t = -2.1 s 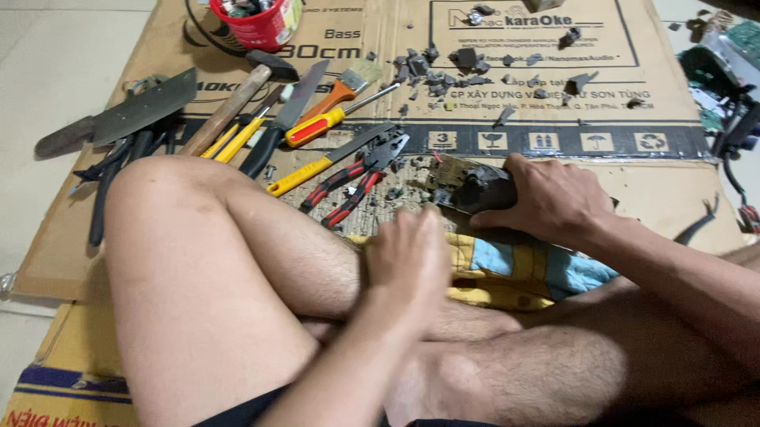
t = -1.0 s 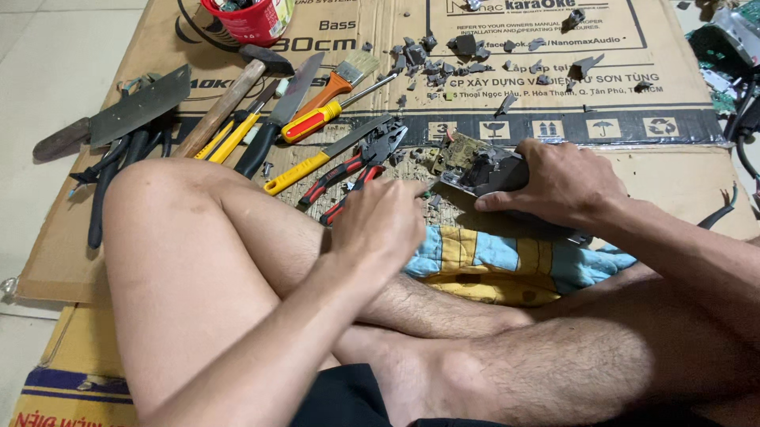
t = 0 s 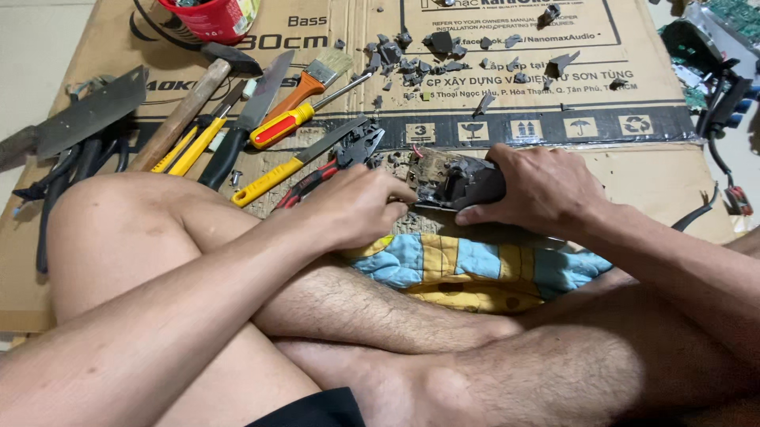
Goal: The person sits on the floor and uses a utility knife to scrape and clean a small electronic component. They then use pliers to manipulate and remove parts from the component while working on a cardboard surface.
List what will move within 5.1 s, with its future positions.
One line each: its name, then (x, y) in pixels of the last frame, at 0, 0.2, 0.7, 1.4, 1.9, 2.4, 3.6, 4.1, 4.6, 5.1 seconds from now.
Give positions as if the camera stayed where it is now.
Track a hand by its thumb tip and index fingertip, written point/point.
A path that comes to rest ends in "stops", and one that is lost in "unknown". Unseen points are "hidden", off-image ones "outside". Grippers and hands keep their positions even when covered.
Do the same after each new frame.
black power adapter with cord: (477, 183) (476, 182) (479, 166) (477, 172) (492, 164) (492, 160) (495, 159) (489, 147) (497, 141) (495, 147)
small amber-handled screwdriver: (418, 204) (417, 206) (422, 188) (435, 207) (395, 215) (357, 223) stops
small silver metal plate: hidden hidden hidden hidden (449, 170) (461, 173) (451, 166) (463, 162) (472, 152) (460, 178)
left hand: (395, 206)/(414, 201) (405, 207)/(420, 207) (411, 199)/(422, 200) (427, 223)/(431, 225) (424, 180)/(415, 162) (450, 185)/(451, 193) (443, 190)/(442, 187) (473, 166)/(482, 173) (470, 160)/(480, 162) (464, 173)/(463, 170)
right hand: (460, 225)/(497, 168) (459, 222)/(497, 168) (459, 192)/(492, 149) (471, 165)/(496, 149) (487, 186)/(514, 141) (484, 185)/(510, 141) (479, 181)/(508, 139) (485, 162)/(511, 136) (500, 155)/(515, 131) (479, 161)/(511, 135)

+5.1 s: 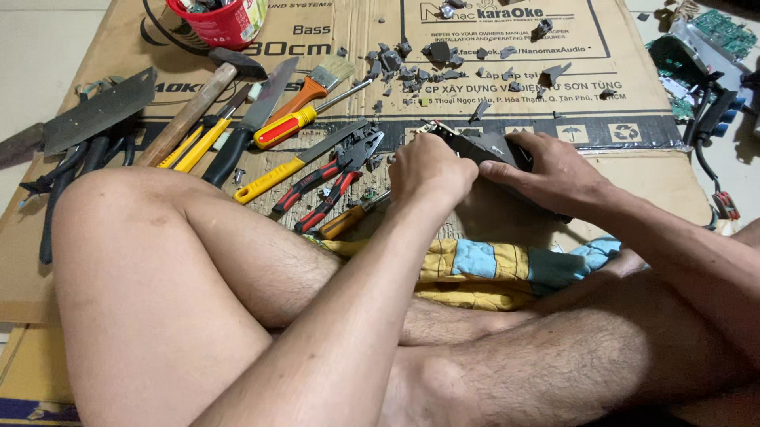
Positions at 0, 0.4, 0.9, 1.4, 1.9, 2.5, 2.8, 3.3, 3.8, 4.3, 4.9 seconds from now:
black power adapter with cord: (489, 149) (495, 140) (491, 138) (508, 151) stops
small silver metal plate: (456, 180) (448, 198) (451, 195) (461, 183) (446, 200) (450, 198) (452, 198) (451, 198) (452, 182) (451, 197) (456, 194)
yellow-handled long-blade knife: (299, 160) (299, 160) (299, 160) (299, 160) (304, 157) (392, 198) (397, 203) (389, 201) (389, 179) (397, 193) (402, 202)
left hand: (459, 175)/(459, 172) (444, 205)/(450, 206) (449, 199)/(450, 192) (397, 176)/(399, 184) (297, 173)/(289, 167) (375, 188)/(371, 195) (384, 199)/(379, 205) (382, 193)/(368, 202) (374, 184)/(374, 194) (392, 184)/(380, 192) (409, 196)/(392, 203)
right hand: (474, 163)/(505, 140) (488, 147)/(509, 140) (479, 157)/(510, 120) (479, 171)/(482, 187) (458, 201)/(462, 210) (455, 198)/(457, 209) (456, 202)/(458, 213) (456, 200)/(458, 213) (455, 190)/(465, 197) (462, 196)/(465, 189) (466, 201)/(462, 208)

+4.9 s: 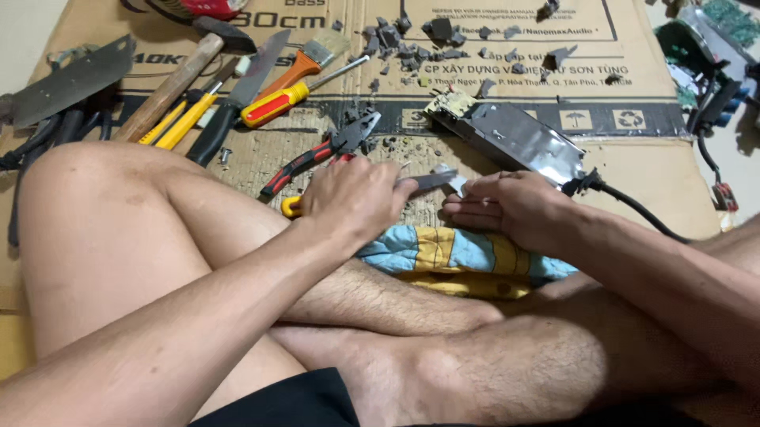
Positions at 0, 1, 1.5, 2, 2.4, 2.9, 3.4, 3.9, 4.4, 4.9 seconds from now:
yellow-handled long-blade knife: (398, 186) (399, 187) (372, 180) (373, 185) (370, 187) (365, 183) (363, 187) (372, 188) stops
left hand: (406, 180)/(387, 188) (402, 175)/(381, 185) (390, 182)/(389, 181) (409, 172)/(391, 180) (412, 183)/(391, 197) (397, 166)/(383, 175) (399, 171)/(385, 179) (413, 172)/(398, 181) (409, 179)/(395, 189) (418, 178)/(407, 188)

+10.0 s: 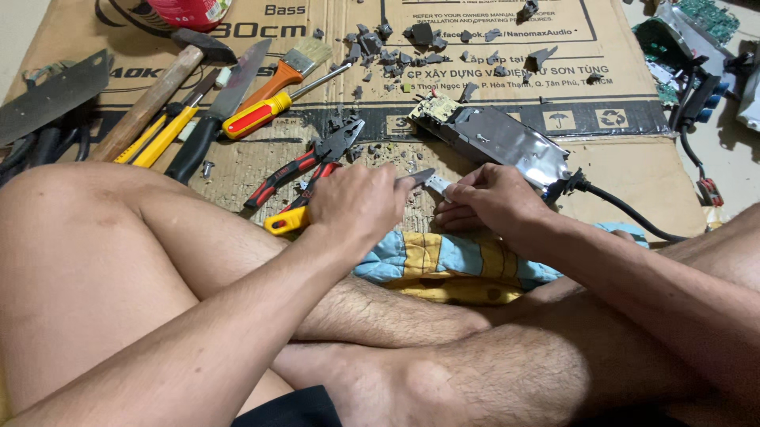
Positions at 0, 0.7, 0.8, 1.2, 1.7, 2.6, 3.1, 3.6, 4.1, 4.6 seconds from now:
small silver metal plate: (437, 185) (436, 187) (438, 186) (439, 187) (433, 184) (442, 189) (432, 186) (444, 177) (442, 184) (453, 179)
yellow-handled long-blade knife: (356, 198) (342, 191) (347, 199) (350, 197) (364, 208) (356, 201) (364, 208) (356, 197) (352, 195) (358, 188)
left hand: (402, 179)/(385, 192) (389, 182)/(371, 188) (394, 182)/(376, 188) (395, 182)/(378, 191) (414, 192)/(396, 200) (403, 181)/(383, 192) (418, 196)/(399, 207) (406, 186)/(384, 190) (394, 180)/(392, 180) (394, 185)/(407, 184)
right hand: (446, 190)/(453, 193) (451, 202)/(454, 191) (443, 209)/(453, 194) (439, 212)/(451, 192) (437, 209)/(467, 180) (443, 208)/(469, 185) (445, 210)/(466, 187) (440, 199)/(450, 175) (444, 205)/(437, 182) (448, 182)/(446, 200)

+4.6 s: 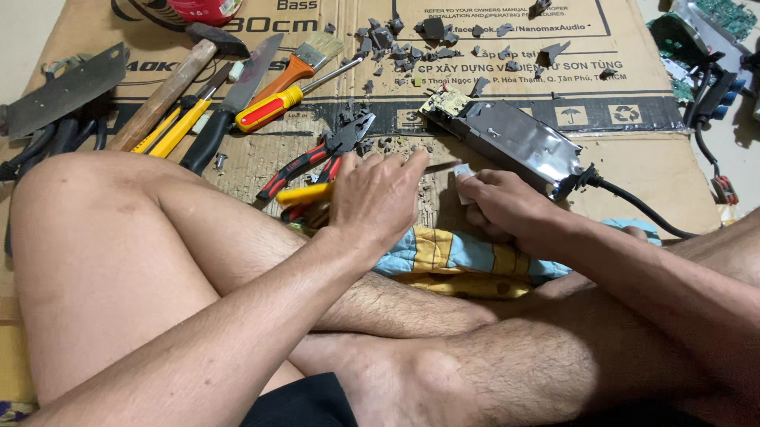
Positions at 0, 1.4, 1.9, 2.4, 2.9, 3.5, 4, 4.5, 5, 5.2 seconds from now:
small silver metal plate: (463, 173) (452, 181) (445, 186) (447, 189) (446, 189) (446, 189) (445, 185) (445, 187) (445, 189) (451, 173)
yellow-handled long-blade knife: (368, 180) (354, 187) (354, 191) (362, 196) (357, 196) (357, 195) (365, 203) (358, 192) (370, 200) (346, 176)
left hand: (404, 178)/(417, 176) (406, 175)/(395, 179) (404, 182)/(396, 188) (411, 187)/(409, 210) (406, 184)/(398, 195) (404, 180)/(401, 197) (427, 195)/(418, 206) (400, 174)/(398, 189) (421, 181)/(424, 186) (388, 161)/(389, 151)
right hand: (458, 176)/(455, 194) (454, 197)/(463, 184) (454, 193)/(455, 192) (456, 191)/(459, 189) (453, 195)/(458, 192) (452, 195)/(460, 189) (452, 195)/(460, 188) (453, 196)/(461, 187) (448, 196)/(457, 188) (463, 183)/(467, 174)

